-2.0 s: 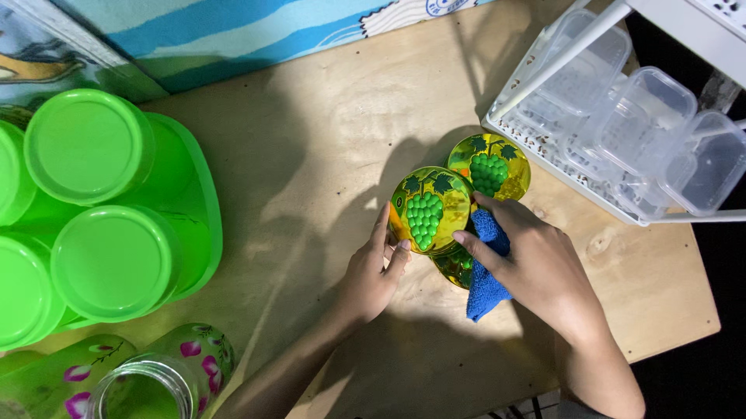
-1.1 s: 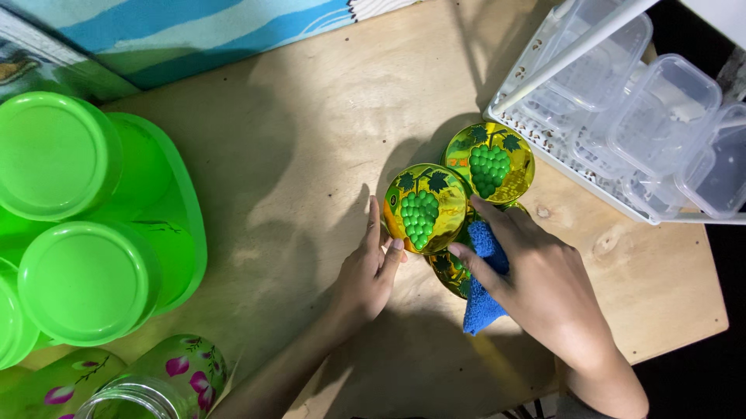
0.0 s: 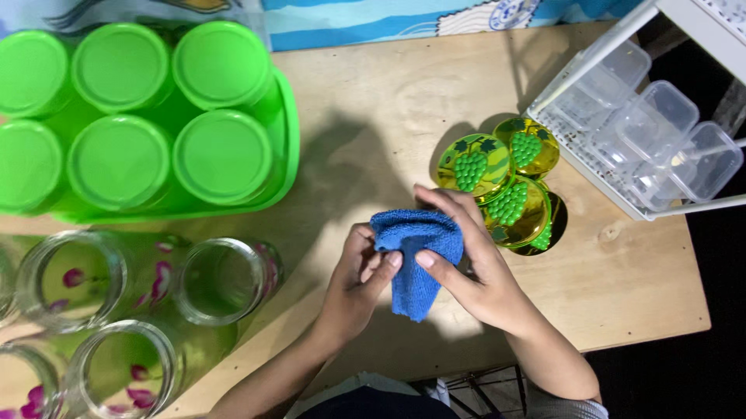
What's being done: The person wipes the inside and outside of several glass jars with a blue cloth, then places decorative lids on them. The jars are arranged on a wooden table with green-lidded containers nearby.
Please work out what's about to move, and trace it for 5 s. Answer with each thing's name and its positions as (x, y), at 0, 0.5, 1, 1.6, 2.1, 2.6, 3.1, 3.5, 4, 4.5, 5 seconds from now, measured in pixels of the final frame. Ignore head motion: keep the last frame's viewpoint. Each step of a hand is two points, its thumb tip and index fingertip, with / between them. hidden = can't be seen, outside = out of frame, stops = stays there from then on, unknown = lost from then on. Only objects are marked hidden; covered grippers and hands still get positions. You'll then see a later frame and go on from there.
blue cloth: (416, 256) (359, 275) (318, 224) (303, 219) (322, 226) (404, 229) (440, 201) (399, 166) (377, 171) (386, 173) (413, 188)
small glass jar with pink flowers: (227, 279) (227, 279) (227, 279) (305, 248) (317, 251) (380, 239) (405, 207) (395, 203) stops
left hand: (397, 257)/(391, 239) (318, 289)/(308, 266) (302, 303)/(232, 248) (305, 292)/(226, 236) (320, 291)/(245, 235) (382, 291)/(312, 218) (416, 256)/(358, 179) (408, 246)/(348, 169) (404, 248)/(365, 172) (415, 249)/(362, 182) (410, 254)/(359, 188)
right hand: (420, 259)/(420, 195) (362, 283)/(370, 264) (342, 247)/(316, 206) (304, 243)/(310, 197) (322, 244)/(324, 207) (395, 231)/(401, 198) (424, 201)/(436, 180) (415, 197)/(405, 146) (388, 185)/(382, 148) (400, 188)/(404, 167) (415, 188)/(426, 170)

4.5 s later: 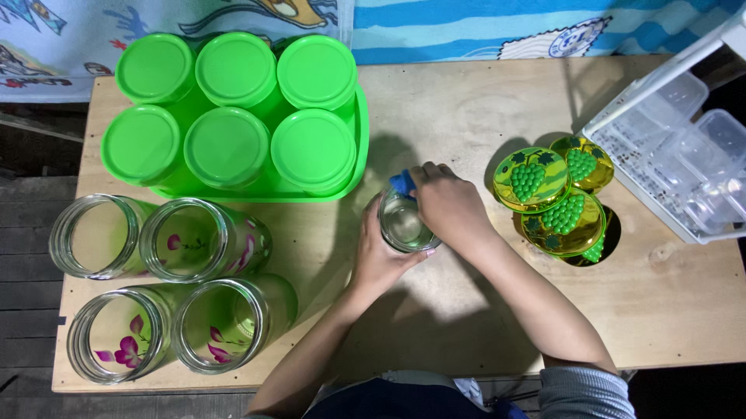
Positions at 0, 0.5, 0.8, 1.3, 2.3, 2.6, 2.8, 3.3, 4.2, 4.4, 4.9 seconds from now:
blue cloth: (402, 183) (426, 196) (418, 194) (431, 208) (418, 191) (433, 209) (431, 208) (386, 202) (429, 210) (401, 196) (428, 216)
small glass jar with pink flowers: (409, 219) (408, 219) (400, 219) (402, 221) (406, 227) (405, 224) (407, 223) (401, 233) (403, 227) (402, 232) (399, 224)
left hand: (431, 253)/(380, 192) (426, 258)/(377, 198) (420, 256)/(379, 184) (437, 255)/(374, 203) (427, 265)/(384, 199) (431, 264)/(381, 200) (432, 263)/(380, 201) (421, 271)/(384, 202) (424, 271)/(379, 200) (417, 278)/(378, 196) (425, 260)/(373, 202)
right hand: (416, 195)/(418, 177) (428, 195)/(437, 179) (415, 193)/(421, 177) (432, 200)/(449, 196) (424, 202)/(436, 190) (434, 202)/(452, 201) (432, 203)/(448, 198) (406, 211)/(390, 188) (427, 205)/(441, 195) (408, 204)/(413, 190) (428, 202)/(448, 201)

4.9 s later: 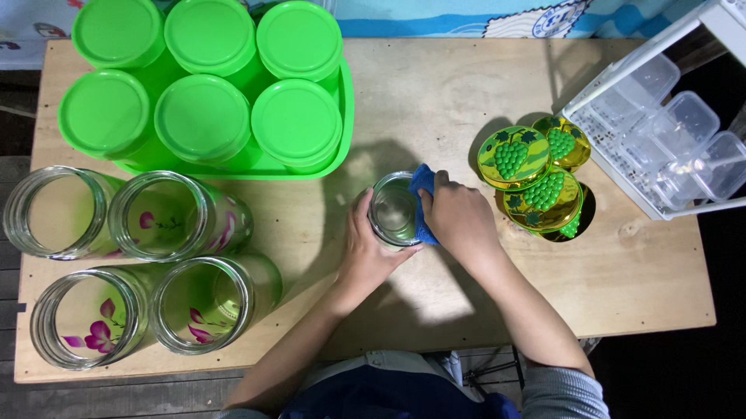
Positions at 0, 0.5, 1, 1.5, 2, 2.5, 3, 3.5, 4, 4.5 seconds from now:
blue cloth: (422, 203) (413, 184) (432, 198) (412, 170) (408, 172) (422, 185) (397, 174) (426, 201) (400, 166) (430, 202)
small glass jar with pink flowers: (399, 209) (406, 211) (407, 207) (413, 203) (405, 208) (407, 206) (408, 210) (402, 208) (402, 201) (402, 199)
left hand: (419, 247)/(368, 187) (411, 256)/(377, 170) (425, 247)/(375, 183) (406, 251)/(368, 183) (418, 248)/(372, 181) (414, 252)/(372, 178) (417, 250)/(383, 177) (420, 251)/(369, 184) (409, 243)/(370, 165) (418, 242)/(372, 176)
right hand: (423, 189)/(442, 188) (413, 187)/(422, 166) (434, 190)/(452, 190) (418, 177)/(419, 159) (412, 178)/(424, 165) (420, 183)/(435, 166) (408, 185)/(410, 162) (426, 189)/(446, 185) (406, 175)/(409, 153) (431, 185)/(451, 194)

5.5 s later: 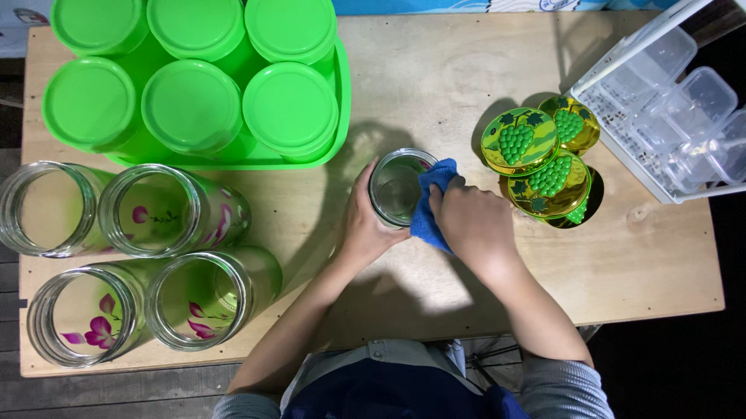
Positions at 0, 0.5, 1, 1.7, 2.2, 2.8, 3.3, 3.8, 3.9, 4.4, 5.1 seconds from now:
blue cloth: (430, 206) (390, 218) (410, 222) (370, 207) (389, 217) (436, 205) (439, 182) (394, 158) (384, 166) (388, 162) (395, 159)
left hand: (419, 229)/(371, 159) (409, 218)/(375, 160) (419, 234)/(376, 161) (402, 212)/(391, 196) (410, 220)/(371, 159) (418, 233)/(374, 160) (419, 233)/(374, 161) (419, 235)/(375, 161) (420, 235)/(373, 164) (416, 235)/(383, 175) (420, 234)/(375, 163)
right hand: (432, 189)/(457, 203) (393, 235)/(399, 201) (433, 234)/(413, 209) (364, 180)/(394, 188) (400, 235)/(405, 215) (453, 213)/(426, 200) (441, 198)/(451, 153) (419, 164)/(404, 144) (406, 169)/(392, 152) (394, 213)/(370, 204) (409, 161)/(403, 143)

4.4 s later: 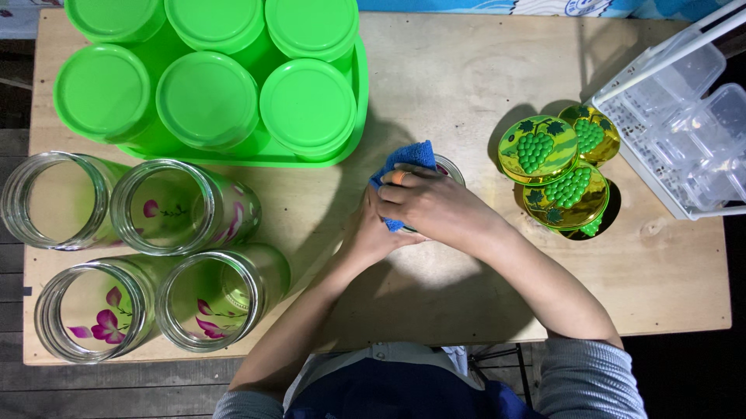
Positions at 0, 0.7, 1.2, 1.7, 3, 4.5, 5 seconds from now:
blue cloth: (403, 165) (411, 163) (473, 201) (455, 197) (414, 200) (463, 166) (466, 174)
small glass jar with pink flowers: (424, 191) (418, 197) (421, 189) (416, 199) (406, 187) (430, 202) (420, 191)
left hand: (426, 239)/(395, 177) (431, 239)/(388, 165) (431, 231)/(386, 161) (417, 199)/(389, 165) (381, 185)/(384, 168) (445, 256)/(384, 176) (436, 245)/(374, 168)
right hand: (407, 217)/(383, 208) (424, 165)/(419, 146) (476, 204)/(474, 195) (462, 204)/(468, 168) (411, 224)/(408, 188) (483, 165)/(454, 152) (486, 175)/(456, 149)

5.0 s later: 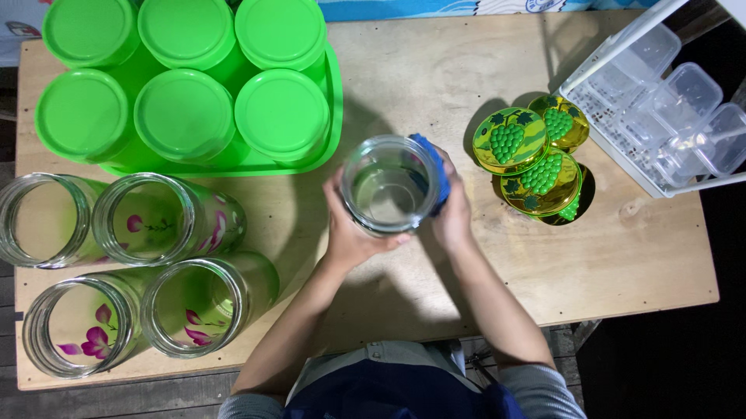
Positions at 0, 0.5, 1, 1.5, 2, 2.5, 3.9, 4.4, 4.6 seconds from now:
blue cloth: (435, 168) (414, 187) (439, 181) (440, 158) (433, 156) (442, 160) (439, 152) (442, 174) (420, 171)
small glass jar with pink flowers: (390, 186) (407, 190) (399, 181) (394, 181) (409, 196) (412, 176) (405, 191) (395, 177) (405, 189)
left hand: (409, 237)/(345, 167) (415, 247)/(362, 161) (424, 234)/(345, 162) (413, 238)/(347, 155) (410, 257)/(365, 165) (402, 213)/(349, 155) (411, 245)/(367, 158) (408, 225)/(352, 153) (408, 245)/(368, 158)
right hand: (452, 166)/(424, 145) (449, 158)/(419, 156) (456, 186)/(440, 152) (459, 158)/(426, 135) (451, 147)/(421, 147) (473, 156)/(441, 144) (469, 157)/(437, 136) (459, 184)/(442, 146) (455, 158)/(424, 155)

